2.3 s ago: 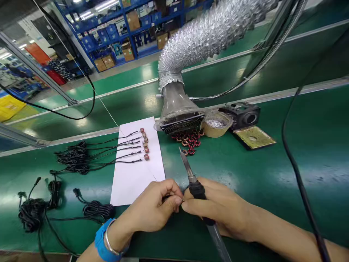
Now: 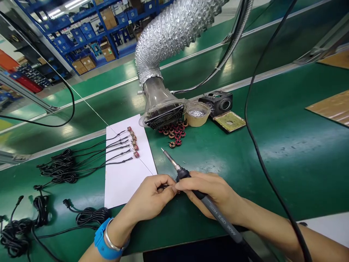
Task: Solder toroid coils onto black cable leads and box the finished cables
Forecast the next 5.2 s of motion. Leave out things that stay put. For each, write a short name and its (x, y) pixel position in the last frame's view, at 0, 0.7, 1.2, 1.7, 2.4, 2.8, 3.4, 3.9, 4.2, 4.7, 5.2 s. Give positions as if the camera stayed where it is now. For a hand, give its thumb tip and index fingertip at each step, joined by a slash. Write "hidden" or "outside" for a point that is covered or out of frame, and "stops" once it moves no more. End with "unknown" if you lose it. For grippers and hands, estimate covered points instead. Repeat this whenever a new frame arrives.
soldering iron: (206, 199) (264, 189) (261, 191) (259, 199) (262, 209) (257, 197) (207, 197) (204, 195) (206, 199) (205, 199) (254, 214)
thin silver solder wire: (104, 122) (108, 125) (110, 127) (110, 128) (110, 128) (110, 127) (107, 129) (106, 128) (106, 130) stops
bundled black cable: (92, 216) (97, 213) (100, 211) (101, 211) (102, 210) (101, 210) (99, 212) stops
left hand: (178, 186)/(175, 196) (174, 182)/(177, 191) (175, 183)/(179, 192) (176, 182)/(179, 190) (177, 183)/(179, 191) (178, 182)/(178, 192) (180, 184)/(179, 196) (180, 186)/(183, 195) (182, 186)/(181, 197) (181, 187)/(182, 197) (179, 186)/(179, 196)
right hand: (188, 188)/(177, 188) (228, 182)/(220, 180) (224, 185)/(218, 183) (226, 194)/(216, 190) (234, 205)/(222, 195) (224, 186)/(219, 169) (193, 186)/(180, 185) (191, 188)/(176, 185) (194, 192)/(179, 187) (191, 192)/(176, 186) (223, 197)/(211, 179)

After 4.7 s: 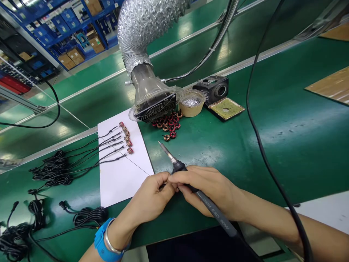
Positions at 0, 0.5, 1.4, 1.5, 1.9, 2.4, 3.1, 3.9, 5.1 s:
soldering iron: (200, 194) (250, 208) (273, 208) (273, 209) (271, 214) (281, 223) (211, 186) (203, 193) (270, 201)
thin silver solder wire: (90, 129) (92, 130) (95, 133) (95, 133) (96, 133) (97, 134) (95, 134) (94, 127) (95, 128)
left hand: (176, 182)/(177, 192) (174, 181)/(174, 191) (174, 181)/(176, 190) (174, 182)/(176, 190) (176, 182)/(177, 191) (177, 182)/(177, 192) (176, 178)/(176, 190) (178, 178)/(177, 190) (177, 171)/(176, 183)
right hand: (186, 187)/(170, 183) (218, 190)/(205, 174) (235, 199)/(222, 191) (234, 199)/(223, 192) (236, 206)/(222, 198) (245, 213)/(227, 201) (191, 179)/(183, 178) (189, 181)/(177, 179) (230, 189)/(219, 171)

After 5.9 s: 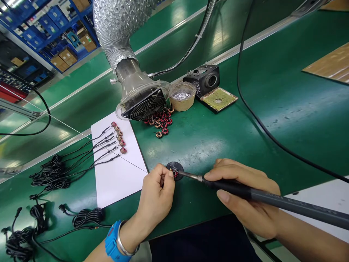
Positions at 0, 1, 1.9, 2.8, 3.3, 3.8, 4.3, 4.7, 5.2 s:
soldering iron: (254, 195) (263, 187) (251, 200) (255, 197) (254, 188) (252, 186) (253, 185) (253, 181) (218, 123)
thin silver solder wire: (86, 137) (80, 134) (81, 134) (84, 136) (83, 135) (81, 135) (82, 135) (81, 134) (80, 126)
bundled black cable: (88, 217) (84, 220) (84, 217) (86, 215) (85, 216) (84, 219) (85, 218) (82, 221) (82, 220)
left hand: (170, 172)/(169, 183) (170, 173)/(169, 185) (170, 173)/(170, 183) (170, 173)/(170, 184) (170, 174)/(170, 186) (167, 171)/(170, 186) (166, 170)/(169, 186) (165, 170)/(168, 186) (171, 182)/(169, 170)
right hand: (221, 189)/(207, 182) (227, 180)/(214, 169) (220, 194)/(204, 185) (224, 192)/(207, 181) (222, 182)/(209, 171) (219, 178)/(207, 169) (220, 179)/(208, 169) (221, 173)/(209, 164) (204, 120)/(192, 114)

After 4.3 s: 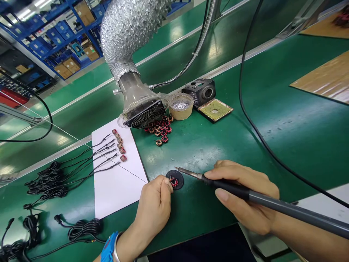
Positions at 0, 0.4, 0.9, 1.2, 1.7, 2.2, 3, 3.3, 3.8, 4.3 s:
soldering iron: (251, 196) (250, 192) (216, 133) (194, 184) (194, 177) (168, 169) (175, 170) (180, 174) (180, 176) (180, 179)
thin silver solder wire: (85, 143) (84, 142) (83, 134) (84, 136) (76, 136) (62, 126) (68, 123) (69, 122) (73, 120) (74, 123)
red wound toroid coil: (174, 182) (173, 183) (174, 182) (173, 182) (181, 182) (154, 180) (165, 182) (166, 179) (167, 182) (168, 185)
bundled black cable: (84, 229) (81, 232) (80, 232) (80, 232) (74, 237) (61, 243) (66, 239) (66, 239) (69, 236) (69, 236)
left hand: (166, 179)/(170, 195) (166, 179)/(168, 195) (171, 191)/(169, 178) (171, 191)/(170, 177) (171, 195)/(170, 183) (147, 189)/(153, 191) (150, 190)/(156, 189) (153, 192)/(158, 190) (156, 192)/(162, 193) (157, 193)/(161, 193)
right hand: (220, 189)/(208, 179) (220, 183)/(208, 174) (202, 130)/(191, 124) (179, 186)/(171, 182) (183, 185)/(175, 175) (155, 185)/(148, 171) (167, 187)/(154, 168) (162, 178)/(157, 175) (165, 183)/(156, 179) (166, 187)/(153, 182)

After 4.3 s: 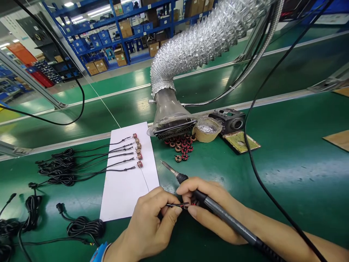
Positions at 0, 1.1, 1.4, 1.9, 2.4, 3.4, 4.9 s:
soldering iron: (209, 202) (208, 199) (207, 196) (212, 191) (211, 196) (213, 200) (202, 191)
thin silver solder wire: (113, 118) (114, 119) (115, 119) (115, 120) (115, 119) (114, 120) (56, 142)
red wound toroid coil: (194, 205) (194, 202) (195, 202) (196, 195) (194, 200) (195, 199) hidden
bundled black cable: (85, 227) (85, 228) (86, 227) (86, 227) (83, 227) (83, 227) (76, 248)
left hand: (178, 209)/(181, 211) (176, 206)/(180, 208) (177, 207)/(181, 209) (175, 205)/(179, 206) (176, 208)/(182, 208) (175, 207)/(180, 207) (76, 240)/(83, 228)
right hand: (189, 205)/(179, 197) (192, 211)/(178, 193) (188, 208)/(178, 187) (189, 201)/(182, 180) (190, 208)/(180, 184) (189, 202)/(183, 192) (185, 195)/(181, 191)

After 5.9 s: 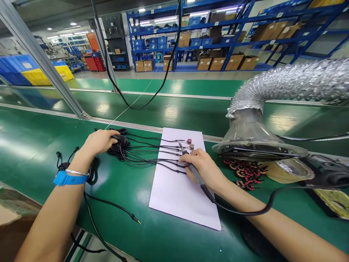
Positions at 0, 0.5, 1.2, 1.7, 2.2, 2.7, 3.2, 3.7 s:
soldering iron: (196, 173) (285, 220) (273, 195) (297, 250) outside outside outside (317, 258)
thin silver solder wire: (128, 108) (149, 108) (216, 112) (202, 116) (206, 118) (207, 123) stops
red wound toroid coil: hidden hidden (258, 183) (270, 235) (273, 235) (276, 235) (279, 236) hidden
left hand: (117, 140)/(118, 135) (133, 147)/(132, 148) (250, 214)/(247, 219) (247, 231)/(247, 231) (267, 243)/(257, 240) (265, 240)/(267, 248) (264, 228)/(253, 236) (248, 223)/(253, 233)
right hand: (190, 167)/(179, 163) (251, 188)/(242, 180) (258, 190)/(267, 189) (274, 241)/(279, 238) (303, 252)/(311, 249) outside (304, 241)/(306, 244) (305, 246)/(285, 236)

